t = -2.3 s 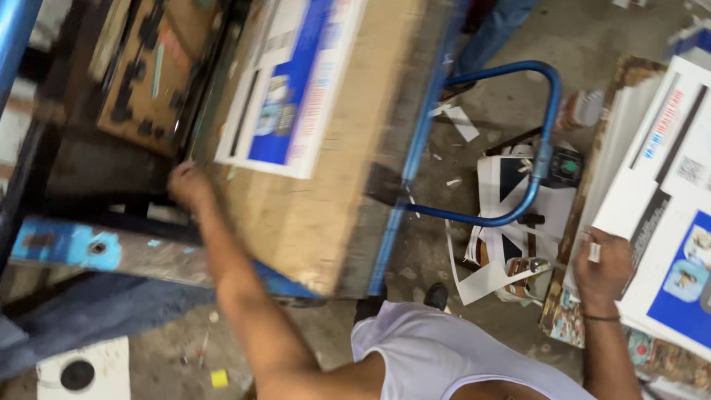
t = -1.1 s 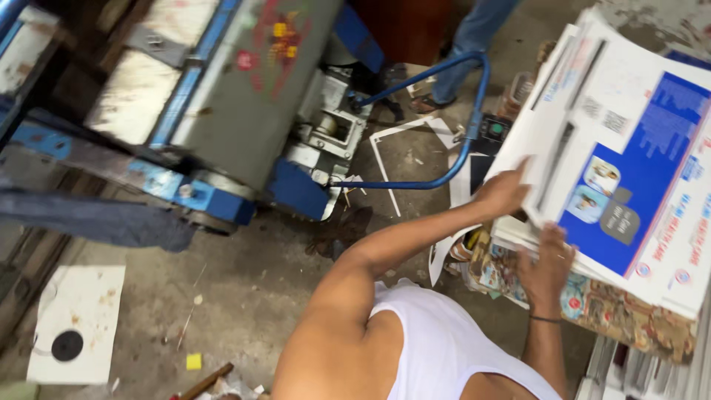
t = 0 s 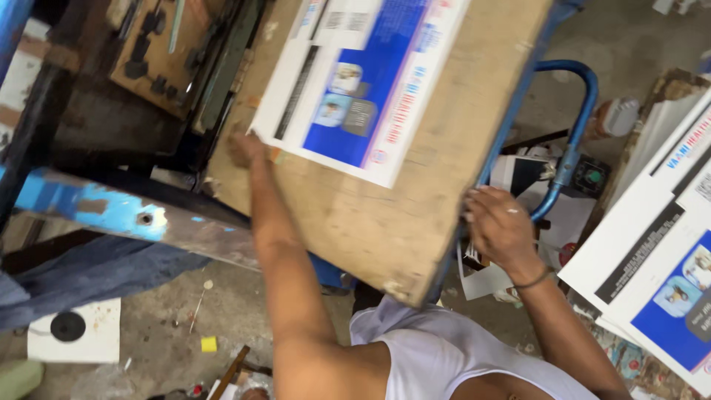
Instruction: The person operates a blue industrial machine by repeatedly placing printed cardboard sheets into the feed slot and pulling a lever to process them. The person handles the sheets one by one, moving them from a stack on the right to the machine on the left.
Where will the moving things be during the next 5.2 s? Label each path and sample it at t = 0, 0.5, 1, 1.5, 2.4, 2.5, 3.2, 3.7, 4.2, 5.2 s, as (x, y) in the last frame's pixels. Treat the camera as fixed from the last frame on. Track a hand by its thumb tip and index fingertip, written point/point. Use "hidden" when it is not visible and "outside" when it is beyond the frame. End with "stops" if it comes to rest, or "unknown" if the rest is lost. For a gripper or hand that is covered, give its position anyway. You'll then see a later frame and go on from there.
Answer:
printed cardboard sheet: (667, 256) outside outside outside (368, 79) (339, 91) (339, 91) (339, 91) (339, 91) hidden
printed cardboard sheet: hidden hidden hidden (696, 262) (696, 262) (696, 262) outside outside (681, 206) hidden
left hand: (251, 140)/(247, 131) (159, 289)/(153, 277) (562, 291)/(562, 267) outside (255, 134)/(253, 129) (239, 133)/(237, 130) (380, 235)/(390, 218) (622, 294)/(612, 265) (552, 241)/(565, 213) (171, 228)/(161, 216)
right hand: (473, 214)/(472, 204) (622, 322)/(653, 303) outside (660, 352)/(701, 337) (444, 216)/(440, 201) (476, 228)/(477, 219) (594, 331)/(596, 307) (617, 334)/(655, 315) (638, 328)/(675, 311) (700, 282)/(701, 278)

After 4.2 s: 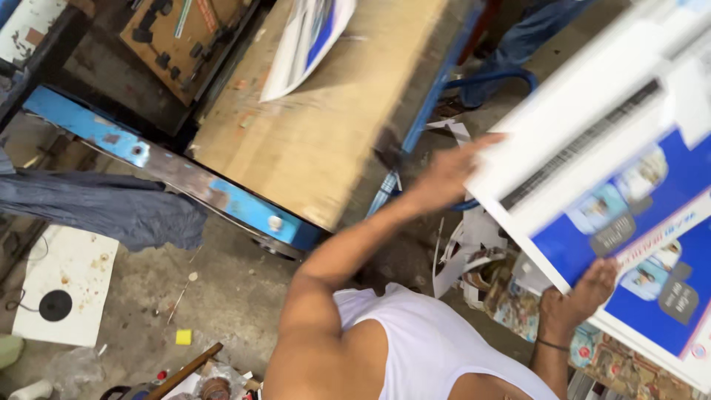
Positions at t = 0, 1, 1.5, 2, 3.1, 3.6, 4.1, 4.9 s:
printed cardboard sheet: (661, 289) (672, 206) (687, 240) outside (363, 42) hidden hidden (354, 23)
printed cardboard sheet: hidden hidden hidden hidden (607, 191) (687, 222) (690, 246) (603, 133)
left hand: (483, 167)/(497, 141) (142, 125)/(134, 111) (393, 195)/(397, 186) (593, 264)/(592, 230) (258, 87)/(255, 82) (172, 142)/(166, 125) (494, 217)/(501, 204) (459, 133)/(472, 116)
right hand: (565, 279)/(598, 259) (634, 250)/(636, 249) (705, 326)/outside (570, 304)/(609, 286) (454, 164)/(455, 152) (648, 278)/(646, 278) outside (571, 244)/(610, 233)

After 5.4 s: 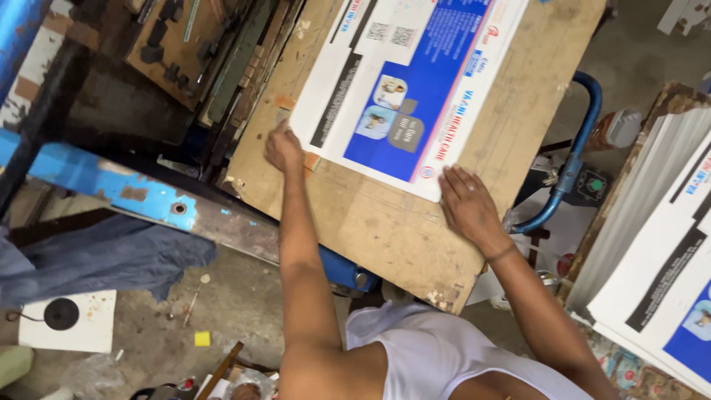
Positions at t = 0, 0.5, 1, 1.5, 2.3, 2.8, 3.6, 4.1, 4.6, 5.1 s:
printed cardboard sheet: (667, 267) (667, 267) (693, 257) outside (425, 87) (323, 65) hidden hidden hidden hidden
printed cardboard sheet: hidden hidden hidden hidden (687, 261) (687, 261) outside outside (518, 107) (371, 75)
left hand: (286, 132)/(285, 127) (149, 194)/(149, 185) (451, 246)/(462, 232) (681, 327)/(685, 289) (309, 141)/(308, 131) (215, 145)/(215, 136) (581, 308)/(581, 278) outside (367, 140)/(368, 127) (265, 128)/(260, 125)
right hand: (449, 201)/(443, 176) (498, 279)/(500, 274) (688, 332)/(700, 320) (632, 359)/(672, 343) (459, 204)/(448, 178) (522, 253)/(525, 249) outside (662, 370)/(705, 360) (529, 239)/(516, 205) (513, 228)/(515, 218)

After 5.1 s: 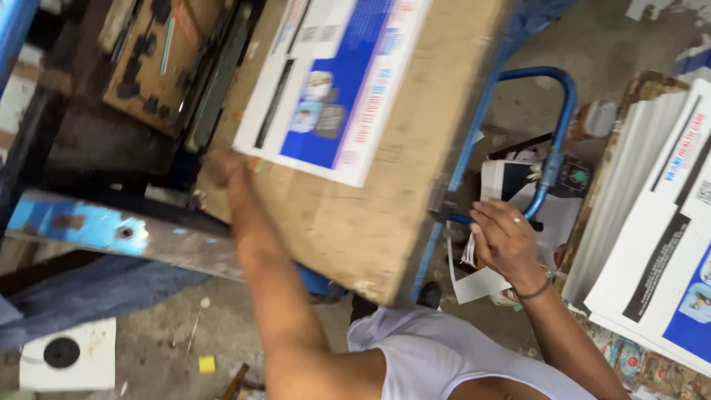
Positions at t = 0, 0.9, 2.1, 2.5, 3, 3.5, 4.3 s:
printed cardboard sheet: (667, 239) outside (401, 100) (331, 82) hidden hidden hidden
printed cardboard sheet: hidden hidden (680, 244) (680, 244) outside outside (597, 164)
left hand: (231, 147)/(226, 145) (526, 272)/(534, 255) (295, 161)/(294, 151) (228, 146)/(227, 142) (227, 283)/(223, 270) (593, 296)/(590, 270) (412, 182)/(416, 165)
right hand: (474, 224)/(474, 214) outside (450, 209)/(433, 185) (495, 238)/(499, 231) (710, 243)/outside outside (582, 272)/(588, 247)

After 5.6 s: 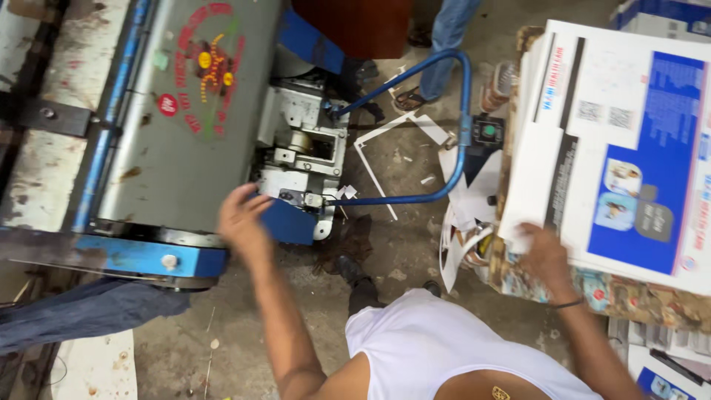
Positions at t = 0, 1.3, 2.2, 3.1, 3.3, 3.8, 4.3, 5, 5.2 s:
printed cardboard sheet: (620, 156) (314, 73) hidden hidden (208, 156) hidden hidden hidden hidden
printed cardboard sheet: hidden (591, 152) (591, 152) (642, 147) (602, 142) (340, 76) (253, 71) hidden hidden
printed cardboard sheet: hidden hidden hidden (581, 149) (581, 149) (581, 149) (581, 149) (648, 140) (646, 137)
left hand: (252, 207)/(249, 189) (252, 148)/(248, 139) (96, 248)/(87, 237) (566, 208)/(563, 170) (523, 170)/(529, 128) (254, 145)/(253, 137) (185, 162)/(182, 151) (402, 169)/(406, 145) (503, 182)/(489, 158)
right hand: (530, 243)/(521, 229) (381, 169)/(368, 144) (420, 249)/(408, 237) (564, 251)/(589, 225) (571, 229)/(610, 208) (382, 150)/(362, 129) (418, 181)/(419, 175) (632, 187)/(645, 175) (646, 193)/(686, 177)

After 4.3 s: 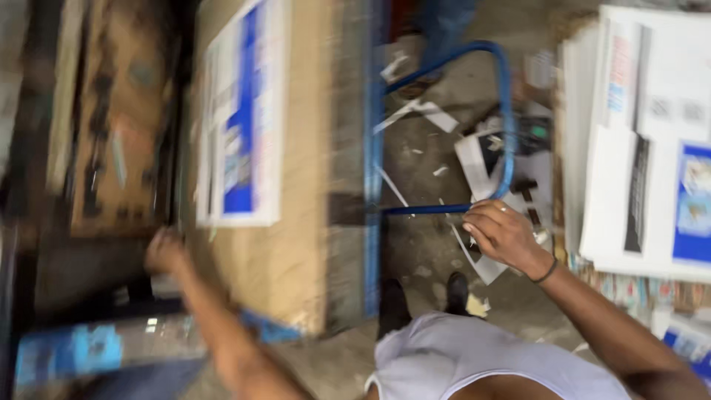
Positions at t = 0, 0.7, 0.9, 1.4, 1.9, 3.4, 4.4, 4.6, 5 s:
printed cardboard sheet: (655, 144) (700, 131) (696, 127) outside (356, 118) hidden hidden hidden hidden
printed cardboard sheet: hidden hidden hidden (648, 148) (648, 148) (684, 130) (318, 116) (303, 123) (234, 120)
left hand: (191, 234)/(185, 223) (435, 206)/(434, 178) (538, 191)/(516, 167) (637, 208)/(652, 166) (285, 191)/(277, 182) (574, 211)/(545, 184) (253, 201)/(248, 192) (232, 207)/(225, 200) (184, 259)/(173, 252)
right hand: (463, 224)/(463, 218) (675, 175)/(687, 159) (690, 178)/outside (628, 229)/(656, 207) (446, 184)/(421, 167) (678, 217)/outside (396, 191)/(373, 172) (385, 203)/(368, 185) (486, 215)/(486, 214)

